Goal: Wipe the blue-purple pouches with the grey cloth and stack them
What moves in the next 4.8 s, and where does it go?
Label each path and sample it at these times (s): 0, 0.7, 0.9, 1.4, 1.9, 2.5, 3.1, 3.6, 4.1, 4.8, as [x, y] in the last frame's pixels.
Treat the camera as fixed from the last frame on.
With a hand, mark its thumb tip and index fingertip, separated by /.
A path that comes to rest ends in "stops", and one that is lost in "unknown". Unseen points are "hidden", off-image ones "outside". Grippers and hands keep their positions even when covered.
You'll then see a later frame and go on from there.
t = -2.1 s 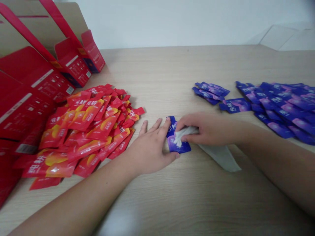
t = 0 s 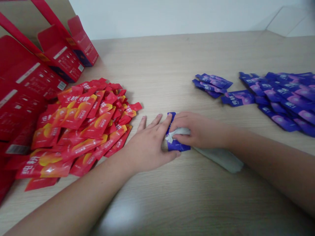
grey cloth: [215, 155] [216, 155] [208, 144] [199, 133] [221, 144] [212, 148] [214, 153] [211, 160] [213, 163] [214, 165]
blue-purple pouch: [176, 135] [173, 133] [175, 133] [168, 119] [169, 129] [168, 131] [168, 135] [170, 133] [169, 133] [167, 128]
left hand: [180, 154]/[174, 116] [177, 153]/[171, 117] [176, 151]/[169, 115] [166, 136]/[174, 124] [174, 142]/[179, 137] [178, 147]/[173, 127] [178, 159]/[167, 121] [181, 155]/[168, 115] [180, 154]/[168, 117] [175, 151]/[169, 107]
right hand: [176, 137]/[171, 137] [179, 146]/[175, 146] [175, 125]/[173, 124] [183, 103]/[183, 101] [182, 126]/[176, 129] [180, 125]/[176, 121] [180, 124]/[176, 118] [175, 129]/[172, 130] [174, 139]/[174, 141] [171, 140]/[169, 142]

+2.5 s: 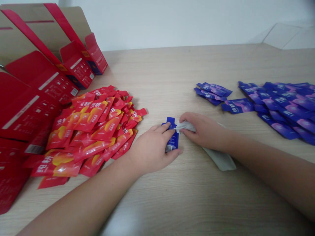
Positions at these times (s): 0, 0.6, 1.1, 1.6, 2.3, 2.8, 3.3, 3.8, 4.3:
grey cloth: [214, 153] [215, 158] [212, 165] [215, 168] [215, 170] [209, 152] [209, 154] [214, 167] [206, 149]
left hand: [180, 151]/[175, 132] [181, 163]/[170, 126] [183, 159]/[171, 121] [183, 159]/[171, 122] [178, 155]/[172, 113] [180, 155]/[171, 113] [178, 154]/[169, 112] [178, 155]/[171, 113] [179, 158]/[171, 116]
right hand: [182, 130]/[178, 127] [182, 129]/[179, 124] [178, 134]/[175, 135] [176, 144]/[177, 146] [174, 145]/[172, 147] [178, 128]/[174, 127] [174, 131]/[170, 132] [172, 146]/[168, 148] [176, 125]/[172, 124]

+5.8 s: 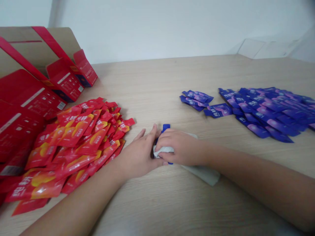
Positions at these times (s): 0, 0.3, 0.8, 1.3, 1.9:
grey cloth: [198, 170] [198, 157] [204, 166] [198, 153] [197, 149]
left hand: [169, 163]/[161, 125] [168, 163]/[160, 126] [168, 164]/[159, 128] [169, 170]/[160, 129] [167, 164]/[164, 131]
right hand: [160, 155]/[157, 155] [166, 136]/[164, 136] [166, 155]/[164, 156] [169, 133]/[166, 131] [169, 127]/[167, 126]

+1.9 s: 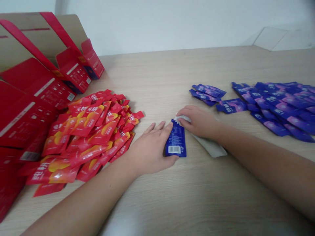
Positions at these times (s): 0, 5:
grey cloth: [208, 144] [224, 150]
blue-purple pouch: [176, 140] [166, 127]
right hand: [178, 121]/[175, 120] [176, 126]/[178, 127]

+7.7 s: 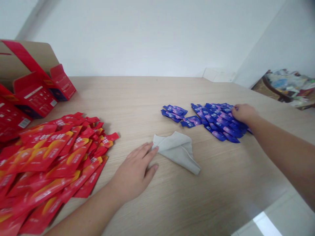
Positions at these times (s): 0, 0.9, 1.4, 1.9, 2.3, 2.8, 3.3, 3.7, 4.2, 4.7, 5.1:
grey cloth: [177, 149] [177, 149] [177, 149] [177, 149] [177, 149] [177, 149] [177, 156] [160, 171] [176, 173] [171, 178] [173, 176]
blue-purple pouch: [191, 121] [206, 98] [242, 114] hidden hidden hidden hidden hidden hidden hidden hidden
blue-purple pouch: [177, 110] [177, 110] [177, 110] [177, 108] [178, 105] [142, 162] [143, 159] [146, 158] [149, 164] [148, 160] [150, 166]
left hand: [154, 165]/[157, 149] [154, 165]/[158, 149] [154, 166]/[157, 149] [154, 167]/[158, 150] [155, 168]/[158, 150] [150, 152]/[149, 153] [154, 171]/[140, 139] [155, 186]/[144, 140] [154, 189]/[145, 140] [154, 182]/[146, 139] [156, 181]/[148, 139]
right hand: [222, 109]/[221, 106] [205, 103]/[206, 99] [229, 107]/[230, 103] unknown

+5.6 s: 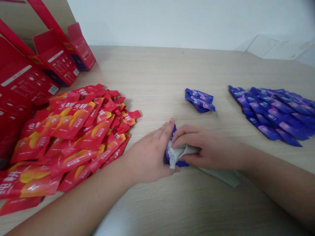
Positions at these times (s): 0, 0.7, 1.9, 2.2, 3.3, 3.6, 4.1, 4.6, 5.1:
grey cloth: [203, 165] [207, 155] [211, 162] [211, 163] [207, 153] [210, 170] [213, 162] [214, 173] [210, 155]
blue-purple pouch: [175, 148] [175, 147] [176, 145] [176, 145] [176, 144] [175, 145] [177, 145] [174, 142] [178, 140]
left hand: [177, 169]/[174, 119] [174, 166]/[177, 125] [182, 167]/[173, 126] [182, 167]/[174, 127] [181, 165]/[173, 124] [181, 165]/[175, 125] [182, 164]/[175, 125] [179, 164]/[175, 127] [172, 158]/[180, 136]
right hand: [180, 155]/[173, 151] [178, 130]/[174, 127] [182, 146]/[177, 142] [179, 145]/[174, 143] [181, 129]/[176, 126] [181, 150]/[174, 149] [180, 139]/[176, 142] [180, 159]/[174, 167] [182, 128]/[175, 129]

